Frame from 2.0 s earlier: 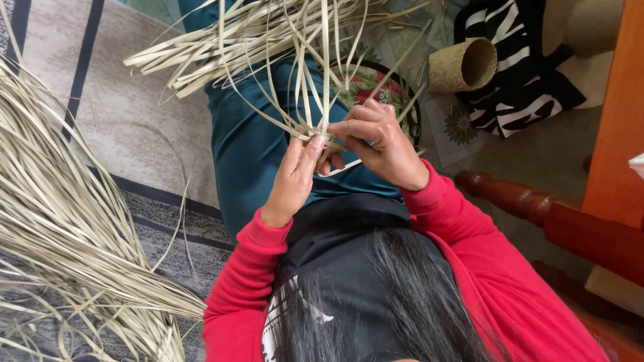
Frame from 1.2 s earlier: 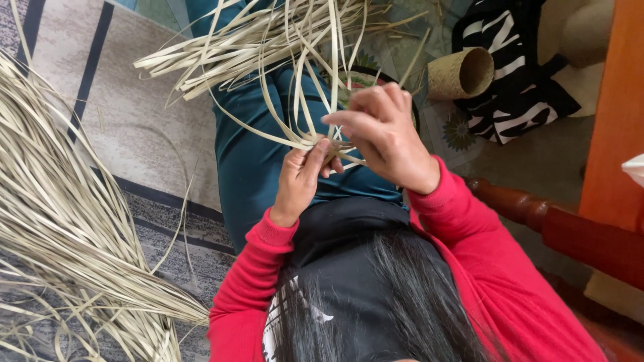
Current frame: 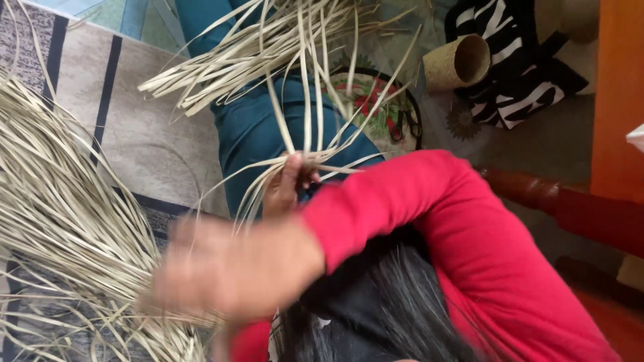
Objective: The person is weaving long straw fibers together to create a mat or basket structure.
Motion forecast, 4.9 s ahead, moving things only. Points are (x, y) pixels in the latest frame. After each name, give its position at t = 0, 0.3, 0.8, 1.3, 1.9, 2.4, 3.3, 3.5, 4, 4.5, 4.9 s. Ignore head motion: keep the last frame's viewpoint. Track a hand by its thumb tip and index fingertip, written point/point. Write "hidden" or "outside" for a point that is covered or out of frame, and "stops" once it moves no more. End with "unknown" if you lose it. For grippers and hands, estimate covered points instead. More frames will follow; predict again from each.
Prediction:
partly woven straw piece: (304, 161) (291, 172) (287, 170) (275, 162) (275, 161) (275, 160) (271, 157) (270, 157) (275, 176) (273, 183) (265, 182)
left hand: (296, 160)/(317, 166) (281, 170)/(299, 178) (281, 168)/(297, 171) (262, 158)/(280, 171) (265, 156)/(289, 159) (267, 154)/(287, 151) (261, 155)/(274, 154) (262, 156)/(274, 154) (270, 176)/(280, 168) (268, 183)/(278, 177) (261, 184)/(272, 175)
right hand: (214, 323)/(158, 310) (319, 154)/(250, 145) (281, 90)/(275, 94) unknown

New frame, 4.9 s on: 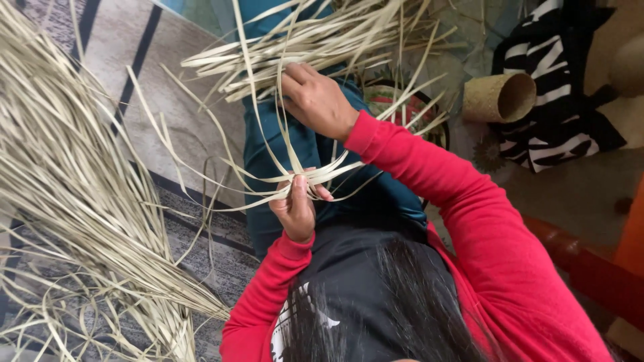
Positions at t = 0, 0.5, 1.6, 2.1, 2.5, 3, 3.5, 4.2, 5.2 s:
partly woven straw piece: (304, 179) (303, 166) (302, 163) (306, 165) (303, 155) (314, 150) (326, 154) (328, 149) (335, 146)
single straw strip: hidden (309, 80) (317, 86) (307, 87) (370, 104) (436, 121) (387, 128) (362, 171) (394, 136)
left hand: (299, 179)/(312, 173) (297, 164)/(312, 158) (298, 161)/(311, 153) (303, 164)/(308, 157) (297, 154)/(312, 148) (307, 148)/(321, 139) (321, 151)/(334, 140) (320, 145)/(334, 137) (328, 144)/(337, 132)
right hand: (287, 102)/(278, 82) (314, 89)/(310, 84) (324, 81)/(319, 90) (310, 78)/(313, 84) unknown

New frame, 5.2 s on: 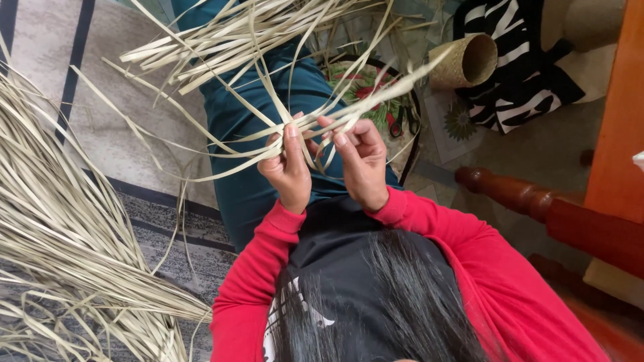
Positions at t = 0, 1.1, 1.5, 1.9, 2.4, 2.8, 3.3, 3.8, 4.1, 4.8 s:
partly woven straw piece: (296, 129) (304, 130) (303, 130) (306, 130) (308, 130) (314, 136) (318, 137) (304, 140) (294, 140) (286, 166)
single straw strip: (357, 111) (356, 112) (350, 115) (366, 120) hidden hidden hidden hidden hidden hidden
left hand: (288, 127)/(295, 113) (297, 125)/(309, 116) (294, 127)/(310, 118) (299, 129)/(314, 119) (300, 128)/(320, 133) (309, 134)/(320, 128) (315, 141)/(322, 137) (304, 137)/(308, 132) (293, 131)/(305, 137) (270, 169)/(280, 161)
right hand: (338, 133)/(344, 134) (338, 134)/(349, 131) (341, 134)/(353, 128) (347, 134)/(363, 124) (335, 131)/(353, 114) (330, 124)/(337, 124) (322, 126)/(332, 122) (416, 80)/(371, 63) (394, 171)/(400, 165) (317, 175)/(306, 172)

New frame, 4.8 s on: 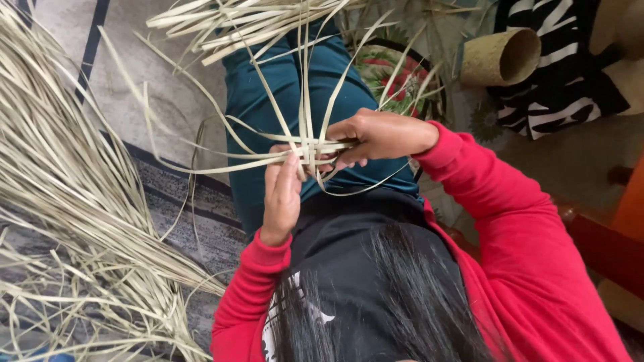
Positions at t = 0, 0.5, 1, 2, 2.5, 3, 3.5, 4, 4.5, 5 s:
partly woven straw piece: (310, 151) (308, 161) (307, 151) (308, 125) (291, 145) (302, 150) (300, 155) (302, 155) (304, 150) (307, 153)
left hand: (294, 152)/(305, 145) (315, 178)/(307, 162) (303, 161)/(323, 168) (297, 146)/(313, 163) (300, 153)/(318, 170) (312, 156)/(325, 176) (308, 155)/(324, 173) (303, 150)/(318, 176) (300, 144)/(319, 164) (303, 144)/(320, 165)
right hand: (340, 163)/(329, 159) (330, 172)/(323, 172) (323, 154)/(311, 154) (317, 140)/(340, 143) (302, 147)/(320, 153) (301, 135)/(291, 131) (302, 144)/(295, 144) (308, 142)/(299, 143) (294, 135)/(301, 127) (311, 117)/(312, 115)

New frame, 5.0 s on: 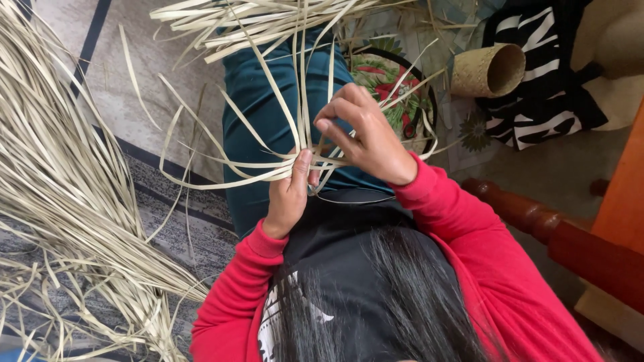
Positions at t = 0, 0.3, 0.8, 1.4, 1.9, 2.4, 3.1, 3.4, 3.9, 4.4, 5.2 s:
left hand: (307, 149)/(321, 171) (306, 147)/(318, 174) (300, 145)/(317, 162) (300, 151)/(319, 162) (299, 158)/(313, 180) (297, 155)/(307, 185) (295, 155)/(304, 182) (303, 156)/(312, 174) (302, 150)/(312, 170) (306, 148)/(317, 161) (307, 148)/(319, 159)
right hand: (316, 124)/(317, 122) (306, 135)/(313, 131) (308, 138)/(314, 136) (332, 161)/(319, 159) (315, 183)/(299, 180) (316, 160)/(297, 185) (315, 173)/(300, 182) (313, 180)/(309, 176) (308, 178)/(305, 177) (306, 181)/(306, 172) (313, 173)/(310, 179)

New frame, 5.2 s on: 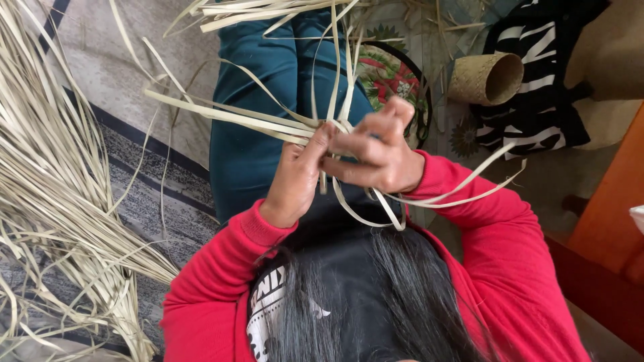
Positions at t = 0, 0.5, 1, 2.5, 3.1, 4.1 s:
partly woven straw piece: (330, 137) (330, 138) (332, 146) (329, 156) (336, 160) (338, 153)
left hand: (322, 134)/(333, 147) (321, 133)/(334, 140) (338, 134)/(337, 152) (350, 151)/(336, 161) (346, 146)/(339, 156) (341, 165)/(343, 144)
right hand: (329, 160)/(323, 167) (330, 177)/(311, 180) (341, 162)/(346, 156) (304, 183)/(301, 164) (320, 163)/(309, 143) (312, 169)/(295, 141)

